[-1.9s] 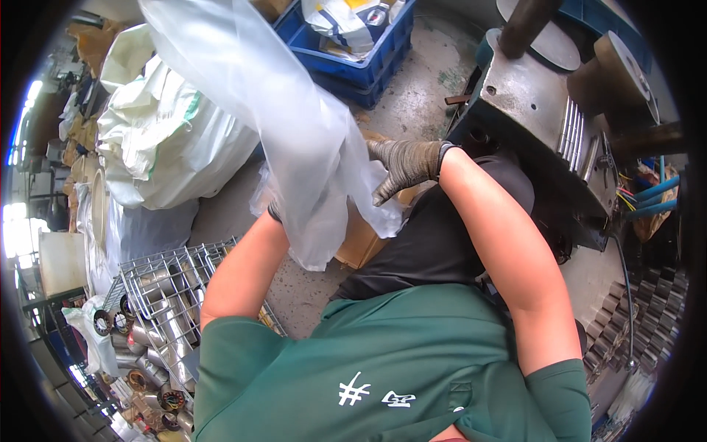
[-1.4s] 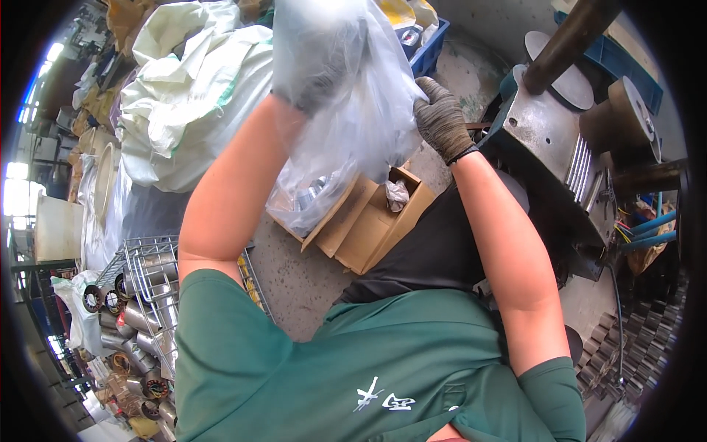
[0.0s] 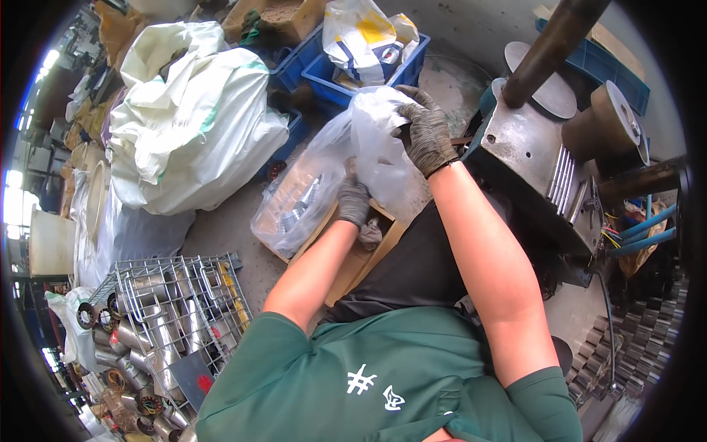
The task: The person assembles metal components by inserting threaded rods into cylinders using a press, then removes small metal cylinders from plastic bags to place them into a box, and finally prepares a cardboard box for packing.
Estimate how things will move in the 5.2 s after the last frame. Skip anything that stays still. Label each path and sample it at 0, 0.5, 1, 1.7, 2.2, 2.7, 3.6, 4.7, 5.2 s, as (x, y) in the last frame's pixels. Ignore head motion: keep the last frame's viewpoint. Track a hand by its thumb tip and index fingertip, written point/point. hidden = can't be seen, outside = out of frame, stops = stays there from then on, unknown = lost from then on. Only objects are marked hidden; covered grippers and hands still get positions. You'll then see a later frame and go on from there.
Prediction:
empty clear plastic bag: (373, 138) (375, 99) (381, 175) (384, 249) (388, 241) (191, 52) (177, 43) hidden hidden
pair of small metal cylinders: hidden (416, 183) (416, 183) (416, 183) (416, 183) (416, 183) (416, 183) (416, 183) (436, 183)
clear bag of metal cylinders: (293, 210) (293, 210) (293, 210) (293, 210) (293, 210) (293, 210) (293, 210) (292, 170) (300, 181)
left hand: (362, 180)/(364, 174) (399, 129)/(389, 89) (362, 132)/(364, 122) (369, 246)/(372, 231) (384, 251)/(390, 242) (194, 63)/(184, 46) (184, 46)/(177, 48) (356, 165)/(356, 152) (437, 196)/(424, 181)
right hand: (399, 107)/(394, 90) (394, 127)/(390, 103) (387, 157)/(394, 157) (399, 131)/(400, 122) (402, 146)/(402, 137) (376, 133)/(377, 125) (367, 142)/(366, 133) (462, 120)/(458, 112) (461, 133)/(458, 127)

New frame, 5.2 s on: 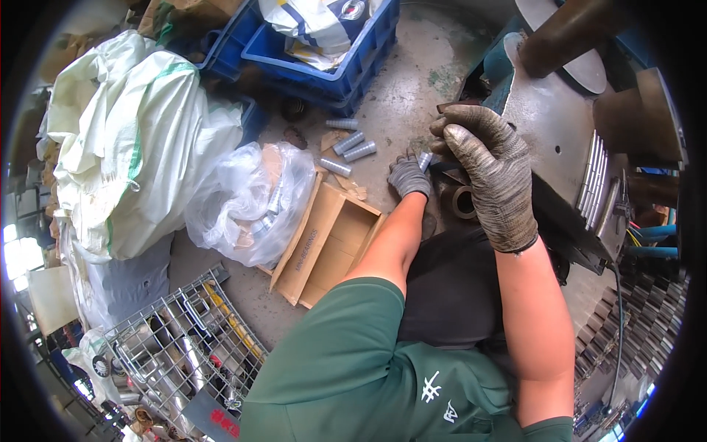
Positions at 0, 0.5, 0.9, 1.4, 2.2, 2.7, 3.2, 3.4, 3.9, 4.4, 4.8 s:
pair of small metal cylinders: (420, 161) (351, 170) (268, 224) hidden hidden hidden hidden hidden hidden hidden hidden
three small metal cylinders: (350, 141) (350, 141) (350, 141) (349, 140) (351, 155) (354, 174) (263, 228) (269, 241) (266, 255) stops
left hand: (422, 170)/(405, 154) (355, 181)/(346, 161) (272, 237)/(262, 211) (350, 158)/(342, 138) (356, 151)/(349, 140) (354, 184)/(345, 153) (272, 230)/(257, 196) (271, 231)/(262, 199) (365, 160)/(360, 154) (339, 166)/(331, 168) (364, 160)/(357, 158)
right hand: (450, 128)/(443, 113) (408, 126)/(400, 109) (386, 129)/(377, 112) (388, 128)/(380, 107) (393, 136)/(384, 112) (378, 132)/(372, 115) (361, 131)/(359, 116) (364, 133)/(363, 117) (383, 133)/(379, 117) (389, 141)/(385, 126) (402, 144)/(398, 129)

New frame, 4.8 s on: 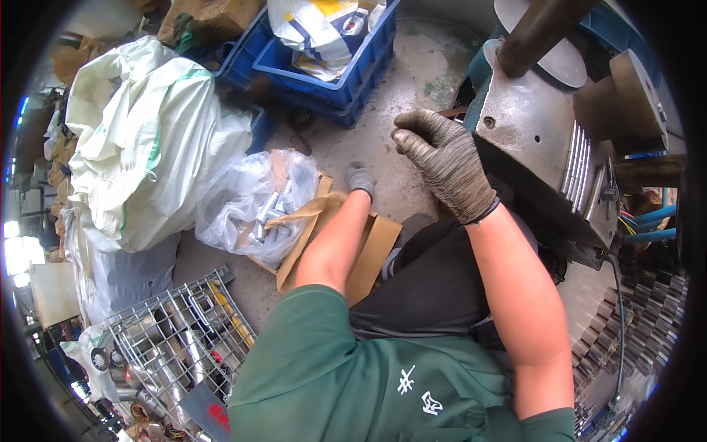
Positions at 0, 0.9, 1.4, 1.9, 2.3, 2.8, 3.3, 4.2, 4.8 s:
empty cardboard box: (362, 245) (347, 264) (392, 240) (380, 201) (383, 188) (401, 155) stops
strip of brown packing tape: (309, 208) (309, 208) (330, 189) (353, 170) (305, 134) (252, 108) (612, 275) (561, 265) (580, 256)
left hand: (369, 166)/(362, 164) (364, 211)/(372, 201) (377, 171)/(388, 164) (348, 179)/(346, 163) (262, 128)/(277, 129) (235, 85)/(256, 75) (582, 238)/(587, 237) (554, 253)/(569, 230) (570, 256)/(571, 240)
right hand: (400, 137)/(397, 126) (388, 149)/(389, 135) (405, 208)/(428, 152) (407, 183)/(400, 168) (400, 167)/(397, 155) (366, 153)/(384, 96) (632, 272)/(635, 241) (564, 263)/(562, 256) (573, 268)/(575, 253)

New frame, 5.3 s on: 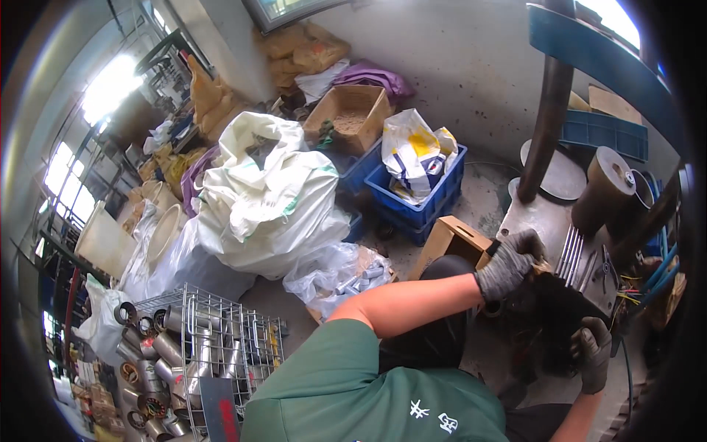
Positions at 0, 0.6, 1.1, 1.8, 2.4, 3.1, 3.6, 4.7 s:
empty cardboard box: (451, 245) (451, 245) (456, 267) (422, 156) (522, 229) (510, 221) (503, 223) (508, 231)
strip of brown packing tape: (540, 266) (268, 141) hidden hidden hidden hidden hidden hidden
left hand: (537, 261)/(536, 257) (294, 159)/(288, 154) (433, 269)/(424, 242) (354, 189)/(352, 172) (489, 193)/(479, 191) (490, 262)/(492, 249) (444, 193)/(451, 200) (517, 214)/(528, 191)
right hand: (586, 330)/(584, 322) (573, 333)/(572, 328) (562, 351)/(566, 339) (512, 235)/(519, 202) (555, 258)/(554, 227) (559, 243)/(566, 231) (561, 248)/(564, 227) (559, 236)/(560, 224)

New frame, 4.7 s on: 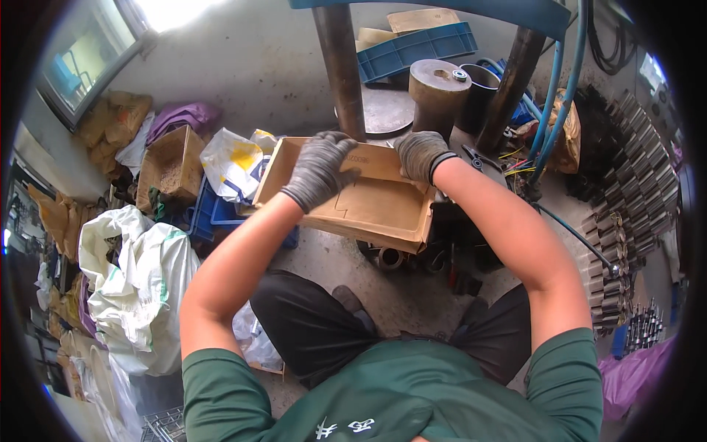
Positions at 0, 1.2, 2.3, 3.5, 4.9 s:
empty cardboard box: (353, 193) (330, 217) (316, 244) (275, 255) (213, 236)
bunch of steel rods: (430, 174) (430, 174) (430, 174) (430, 174) (412, 176)
left hand: (351, 175)/(351, 147) (381, 261)/(381, 233) (346, 307)/(333, 276) (320, 255)/(326, 255) (227, 257)/(233, 254)
right hand: (407, 168)/(404, 156) (412, 177)/(399, 151) (392, 177)/(392, 167) (321, 199)/(296, 181) (420, 215)/(406, 203)

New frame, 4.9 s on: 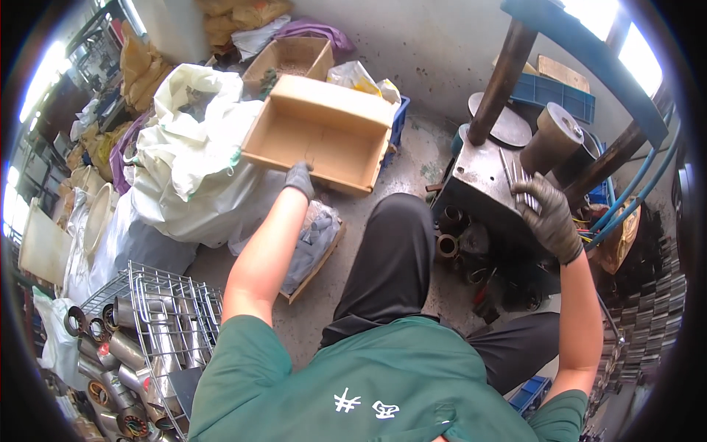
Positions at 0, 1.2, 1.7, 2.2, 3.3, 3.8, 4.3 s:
empty cardboard box: (320, 135) (335, 190) (327, 192) (333, 200) (357, 177) stops
bunch of steel rods: (517, 182) (524, 188) (524, 188) (524, 188) (524, 188) (527, 200) (527, 200)
left hand: (311, 164)/(315, 166) (317, 197)/(309, 208) (336, 196)/(319, 168) (336, 207)/(326, 182) (490, 185)/(498, 167) (514, 212)/(523, 195) (501, 230)/(517, 199)
right hand: (524, 207)/(521, 191) (518, 311)/(518, 297) (507, 305)/(507, 289) (511, 296)/(510, 283) (508, 281)/(509, 262) (534, 247)/(533, 238) (552, 213)/(558, 203)

